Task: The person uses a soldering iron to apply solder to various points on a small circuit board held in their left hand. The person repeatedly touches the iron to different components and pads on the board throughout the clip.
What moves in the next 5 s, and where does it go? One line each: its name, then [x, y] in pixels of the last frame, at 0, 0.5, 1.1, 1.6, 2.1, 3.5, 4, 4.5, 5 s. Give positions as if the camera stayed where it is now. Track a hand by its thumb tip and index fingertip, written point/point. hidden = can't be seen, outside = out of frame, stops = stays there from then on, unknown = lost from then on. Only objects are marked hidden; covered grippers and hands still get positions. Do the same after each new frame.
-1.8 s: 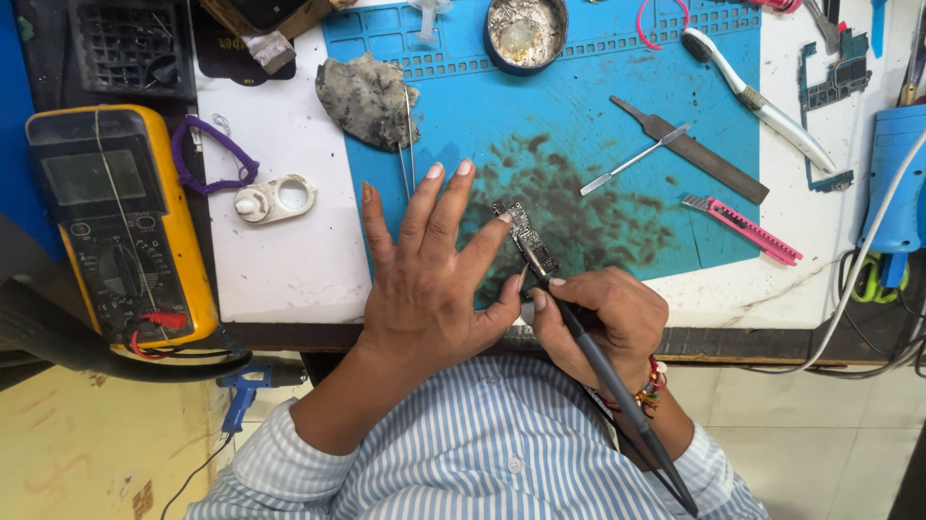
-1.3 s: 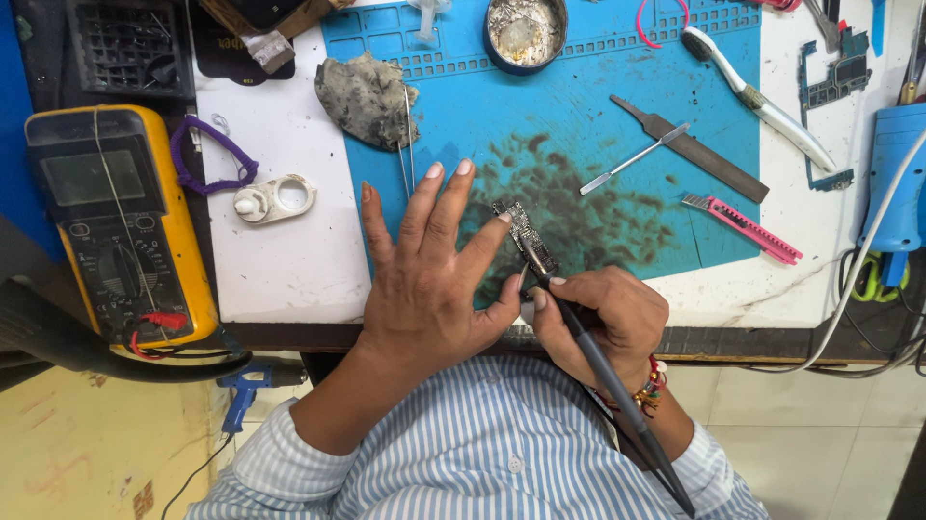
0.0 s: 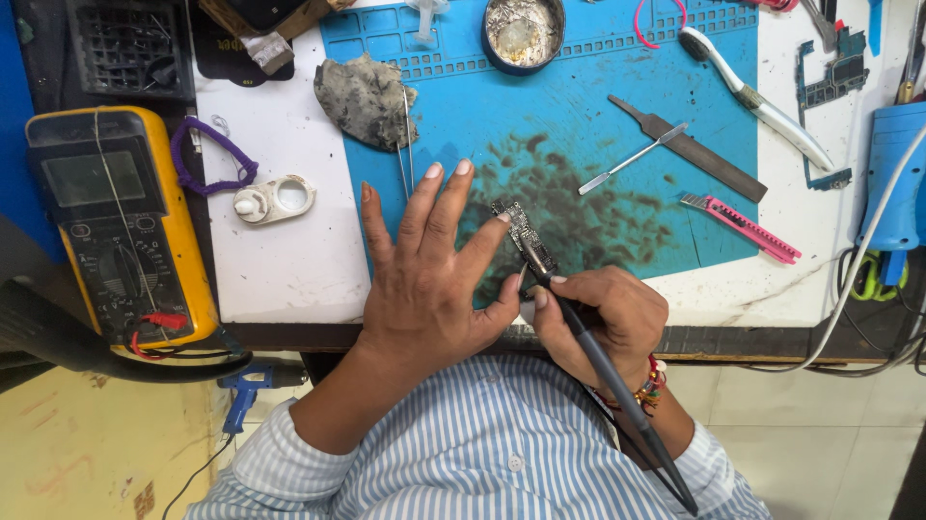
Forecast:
small circuit board: [527, 241] [527, 241] [527, 242] [527, 242] [528, 243] [543, 216] [535, 232] stops
left hand: [515, 280]/[499, 225] [516, 280]/[499, 225] [516, 280]/[500, 225] [516, 280]/[500, 225] [516, 280]/[499, 225] [500, 259]/[496, 215] [497, 271]/[487, 234] unknown

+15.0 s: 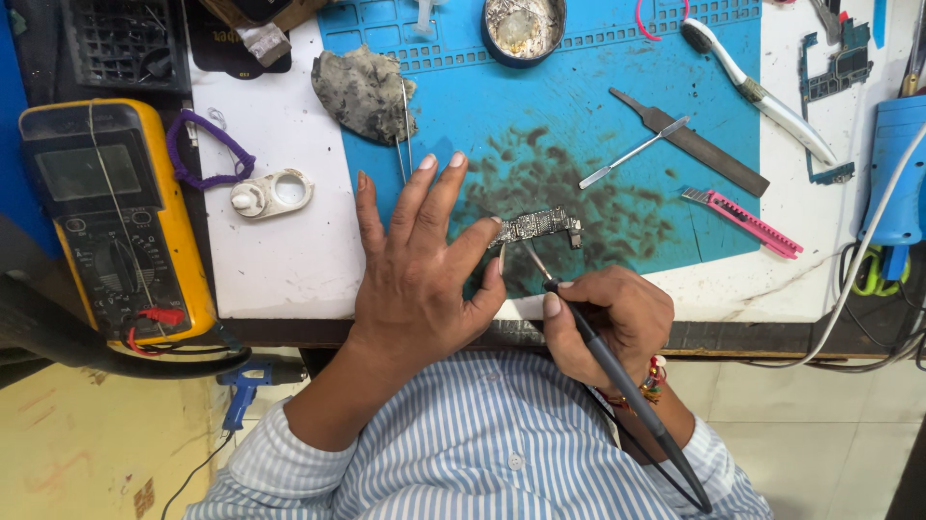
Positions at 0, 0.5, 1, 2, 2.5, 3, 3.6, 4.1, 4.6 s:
small circuit board: [535, 224] [526, 240] stops
left hand: [497, 266]/[489, 228] [480, 263]/[495, 219] stops

